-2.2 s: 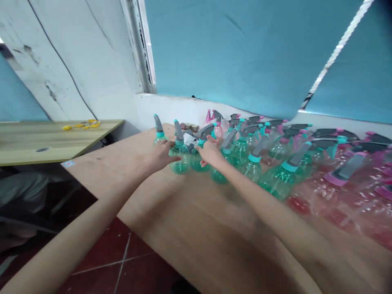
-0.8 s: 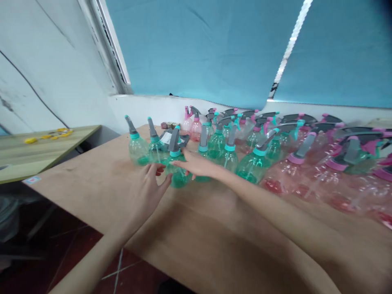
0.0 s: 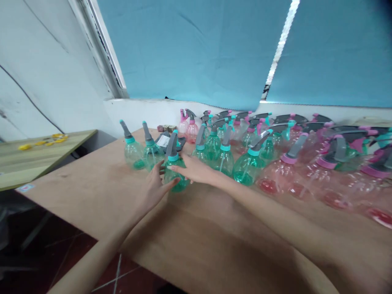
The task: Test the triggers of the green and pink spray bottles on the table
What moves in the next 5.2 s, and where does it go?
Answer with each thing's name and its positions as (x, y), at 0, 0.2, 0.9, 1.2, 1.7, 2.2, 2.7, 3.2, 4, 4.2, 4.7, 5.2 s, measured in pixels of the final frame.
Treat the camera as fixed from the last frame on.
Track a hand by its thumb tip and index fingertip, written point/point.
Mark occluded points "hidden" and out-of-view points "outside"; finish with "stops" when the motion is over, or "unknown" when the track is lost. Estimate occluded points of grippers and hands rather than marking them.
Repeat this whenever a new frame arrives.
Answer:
green spray bottle: (175, 168) (185, 177) (290, 208) (341, 225) (352, 224) (351, 224) (349, 224) (347, 223) (346, 223) (345, 223) (349, 223) (343, 225)
left hand: (177, 176)/(165, 161) (186, 189)/(179, 171) (289, 238)/(276, 194) (338, 267)/(315, 207) (324, 275)/(302, 211) (292, 248)/(279, 207) (277, 230)/(273, 204) (274, 226)/(273, 204) (274, 226)/(273, 205) (275, 227)/(276, 204) (274, 226)/(273, 205) (274, 226)/(272, 205)
right hand: (170, 167)/(173, 156) (180, 178)/(184, 167) (289, 215)/(282, 190) (328, 215)/(332, 180) (332, 209)/(334, 187) (338, 210)/(354, 209) unknown

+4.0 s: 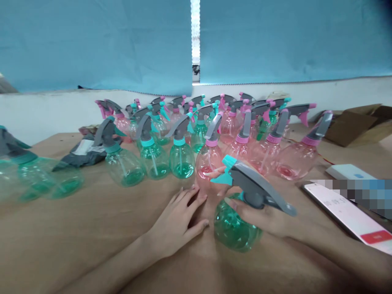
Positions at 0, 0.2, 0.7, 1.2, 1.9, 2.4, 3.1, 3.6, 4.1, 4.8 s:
right hand: (231, 202)/(222, 200) (231, 203)/(219, 197) (231, 199)/(221, 196) (234, 202)/(223, 201) (234, 199)/(227, 201) (223, 197)/(208, 183) unknown

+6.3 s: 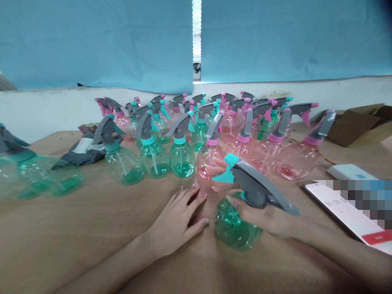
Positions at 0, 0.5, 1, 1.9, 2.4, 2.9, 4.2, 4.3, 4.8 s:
right hand: (229, 198)/(205, 161) (228, 197)/(206, 160) (229, 198)/(209, 169) (235, 199)/(226, 193) (229, 195)/(210, 185) (226, 196)/(217, 193) (224, 198)/(214, 193) (224, 199)/(212, 190) (236, 201)/(215, 187)

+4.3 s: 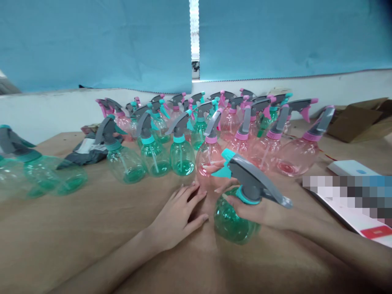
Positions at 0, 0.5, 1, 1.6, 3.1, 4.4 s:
green spray bottle: (239, 207) (240, 207) (240, 206) (239, 206) (67, 192) (70, 177)
green spray bottle: (123, 157) (123, 157) (123, 157) (123, 157) (123, 157) (119, 179)
left hand: (206, 217)/(208, 194) (206, 217)/(207, 195) (206, 217)/(208, 194) (206, 217)/(207, 193) (72, 198)/(61, 181) (82, 193)/(65, 177)
right hand: (222, 195)/(210, 187) (233, 196)/(212, 184) unknown

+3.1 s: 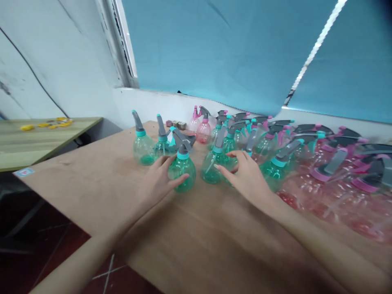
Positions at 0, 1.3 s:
green spray bottle: (182, 167) (189, 157)
green spray bottle: (214, 161) (219, 172)
right hand: (218, 165)/(226, 156) (217, 175)/(218, 163)

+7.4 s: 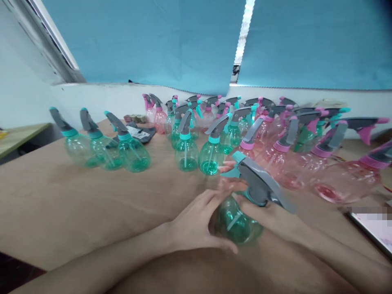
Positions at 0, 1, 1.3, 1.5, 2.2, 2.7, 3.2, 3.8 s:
left hand: (239, 255)/(234, 191) (228, 243)/(226, 193) (229, 243)/(225, 194) stops
right hand: (236, 195)/(226, 172) (246, 195)/(239, 192) (244, 197)/(232, 184) (241, 194)/(222, 174) (241, 193)/(225, 184) (240, 195)/(226, 183) (240, 194)/(221, 171) (241, 195)/(222, 175)

